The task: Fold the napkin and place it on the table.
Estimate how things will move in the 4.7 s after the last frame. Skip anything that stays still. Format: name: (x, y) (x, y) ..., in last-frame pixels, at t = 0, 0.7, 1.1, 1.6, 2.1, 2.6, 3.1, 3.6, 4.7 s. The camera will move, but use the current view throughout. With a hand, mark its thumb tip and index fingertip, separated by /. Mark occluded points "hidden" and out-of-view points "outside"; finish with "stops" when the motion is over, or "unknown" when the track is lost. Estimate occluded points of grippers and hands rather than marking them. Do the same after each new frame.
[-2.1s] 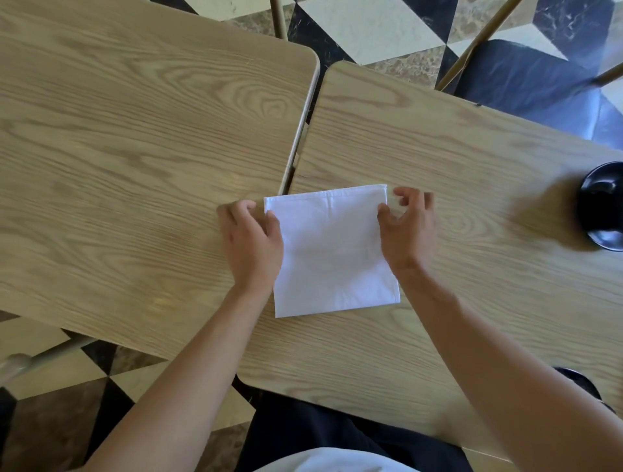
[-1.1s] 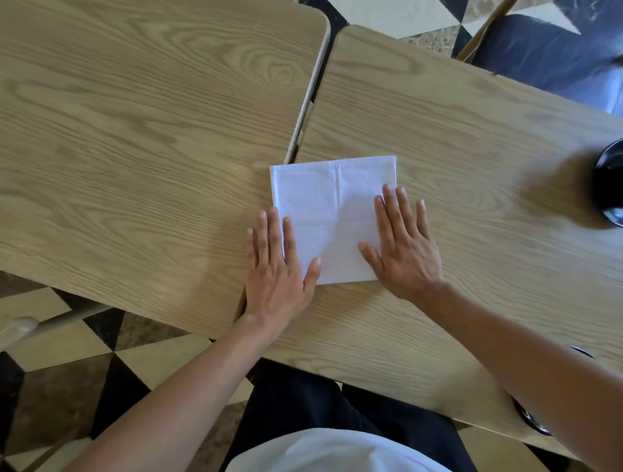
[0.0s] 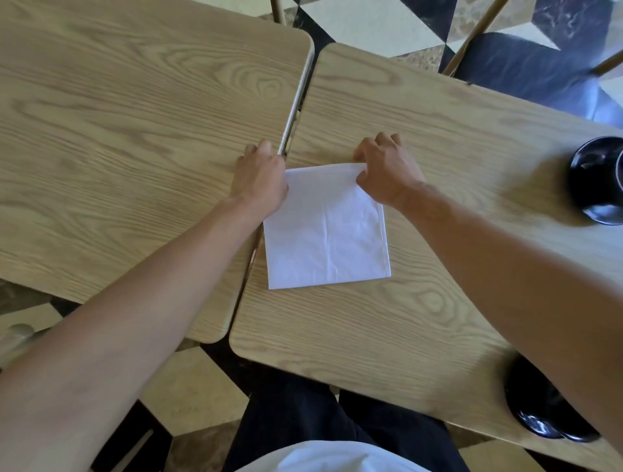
white cloth napkin: (326, 227) (361, 181) (384, 240) (362, 306) (369, 296) (367, 285) (368, 282) (367, 286) (362, 278)
left hand: (276, 178)/(273, 171) (295, 141)/(298, 142) (323, 269)/(324, 267) (311, 346)/(307, 343) (319, 293)/(311, 299) (320, 253)/(305, 258) (320, 251)/(301, 254) (345, 274)/(339, 243) (357, 283)/(340, 243)
right hand: (370, 170)/(363, 158) (443, 132)/(437, 130) (456, 281)/(455, 277) (410, 372)/(412, 364) (425, 309)/(433, 312) (423, 269)/(425, 279) (423, 264)/(430, 286) (388, 278)/(389, 258) (368, 284)/(388, 248)

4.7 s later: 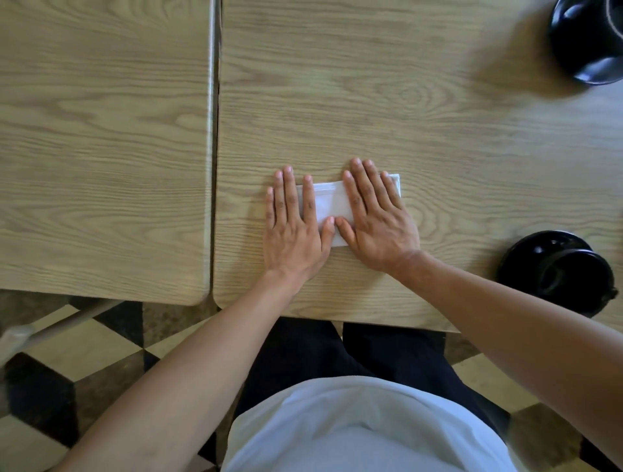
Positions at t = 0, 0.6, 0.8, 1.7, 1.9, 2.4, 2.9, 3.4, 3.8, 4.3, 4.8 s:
white cloth napkin: (332, 209) (349, 217) (350, 219) (366, 199) (414, 116) (376, 189) (366, 219) (372, 202) (377, 191) (378, 187) (374, 186)
left hand: (328, 216)/(301, 178) (313, 205)/(307, 188) (326, 204)/(324, 179) (406, 151)/(397, 139) (414, 68)/(403, 50) (342, 242)/(336, 234) (334, 276)/(334, 267) (355, 238)/(341, 224) (359, 167)/(340, 174) (361, 154)/(338, 157) (354, 156)/(331, 159)
right hand: (339, 215)/(354, 171) (388, 202)/(377, 172) (391, 201)/(385, 186) (425, 175)/(427, 161) (459, 87)/(466, 60) (398, 246)/(385, 243) (388, 291)/(373, 255) (389, 258)/(387, 227) (405, 196)/(405, 213) (412, 177)/(408, 195) (404, 172)/(410, 186)

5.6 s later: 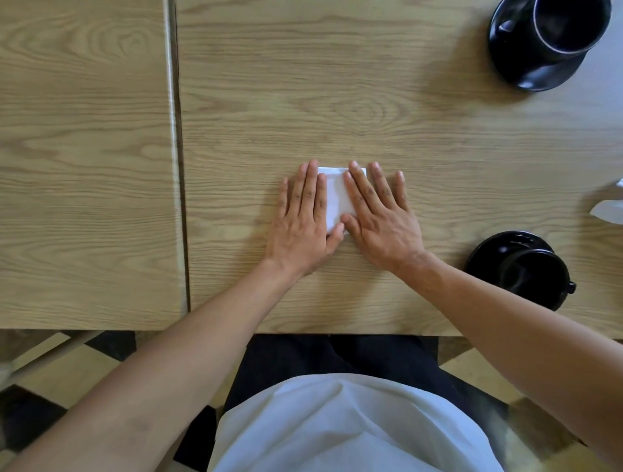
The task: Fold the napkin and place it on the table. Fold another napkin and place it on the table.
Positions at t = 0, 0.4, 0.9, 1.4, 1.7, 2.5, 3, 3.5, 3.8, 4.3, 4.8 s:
white cloth napkin: (336, 199) (336, 200) (333, 200) (334, 218) (338, 220) (410, 69) (416, 40) stops
left hand: (339, 218)/(313, 175) (333, 219)/(317, 172) (309, 197)/(290, 189) (313, 219)/(310, 210) (321, 215)/(326, 209) (382, 67)/(390, 63) (394, 30)/(390, 28) (398, 23)/(371, 15) (406, 83)/(372, 55) (447, 165)/(410, 137) (616, 267)/(561, 221)
right hand: (346, 214)/(354, 175) (349, 211)/(351, 172) (367, 201)/(371, 196) (360, 205)/(366, 214) (366, 210)/(371, 218) (445, 64)/(437, 65) (449, 37)/(452, 45) (449, 64)/(452, 52) (446, 95)/(457, 68) (490, 164)/(503, 137) outside

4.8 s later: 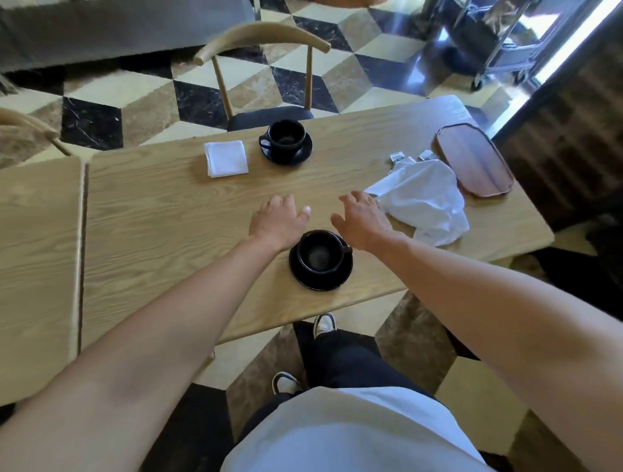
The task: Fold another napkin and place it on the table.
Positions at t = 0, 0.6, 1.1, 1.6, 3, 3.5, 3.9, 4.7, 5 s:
white cloth napkin: (423, 199) (423, 199) (411, 202) (416, 202) (470, 165) (488, 103) (470, 81) (447, 74) (460, 7)
left hand: (307, 207)/(290, 201) (393, 208)/(381, 193) (404, 205)/(401, 205) (390, 211)/(390, 207) (502, 98)/(501, 112) (474, 113)/(464, 128) (428, 53)/(428, 53) outside outside
right hand: (334, 215)/(344, 197) (431, 226)/(424, 196) (439, 197)/(430, 180) (417, 194)/(407, 193) (542, 44)/(542, 69) outside outside outside outside

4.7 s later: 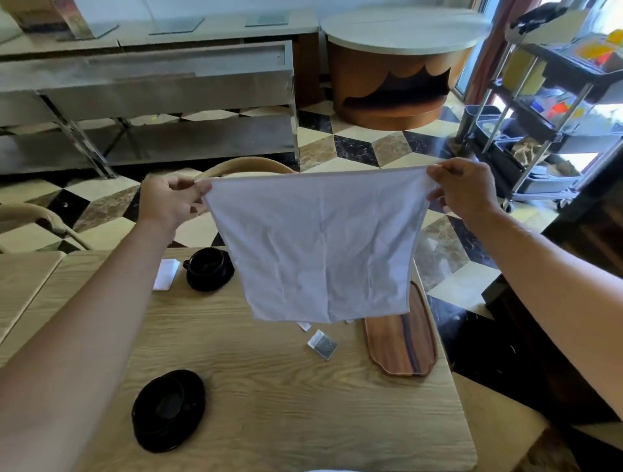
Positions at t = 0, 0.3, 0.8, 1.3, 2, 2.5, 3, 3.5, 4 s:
white cloth napkin: (322, 243) (316, 194) (322, 308) (320, 334) (323, 322) stops
left hand: (207, 179)/(204, 182) (185, 143)/(189, 143) (215, 353)/(220, 350) (223, 369)/(228, 373) (240, 302)/(242, 303) (245, 296)/(246, 297) (249, 298)/(249, 299) stops
right hand: (430, 165)/(429, 169) (442, 137)/(437, 144) (434, 326)/(429, 331) (423, 354)/(419, 359) (395, 287)/(394, 291) (388, 274)/(388, 276) (387, 277)/(390, 279) stops

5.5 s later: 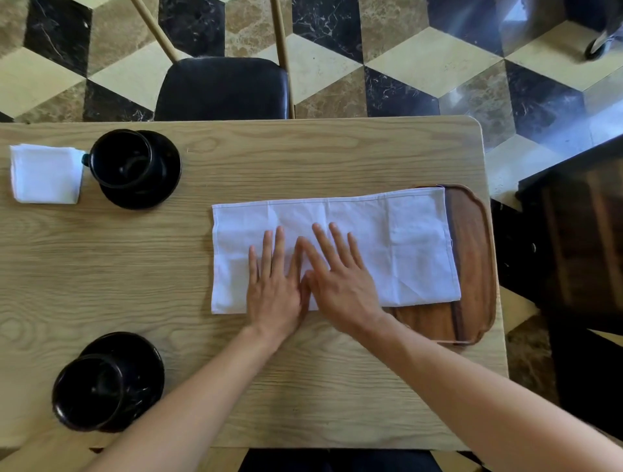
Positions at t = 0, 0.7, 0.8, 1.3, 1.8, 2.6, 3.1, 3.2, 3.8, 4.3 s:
white cloth napkin: (331, 251) (330, 253) (330, 253) (327, 254) (329, 255) (309, 261) (235, 120) outside (314, 268) (306, 315)
left hand: (307, 272)/(296, 242) (276, 284)/(248, 251) (278, 285)/(249, 251) (388, 299)/(382, 290) (441, 299)/(436, 301) (382, 281)/(374, 290) outside unknown
right hand: (313, 270)/(310, 242) (398, 274)/(421, 239) (399, 273)/(421, 238) (467, 267)/(463, 253) (466, 285)/(450, 285) (421, 189)/(426, 193) outside unknown

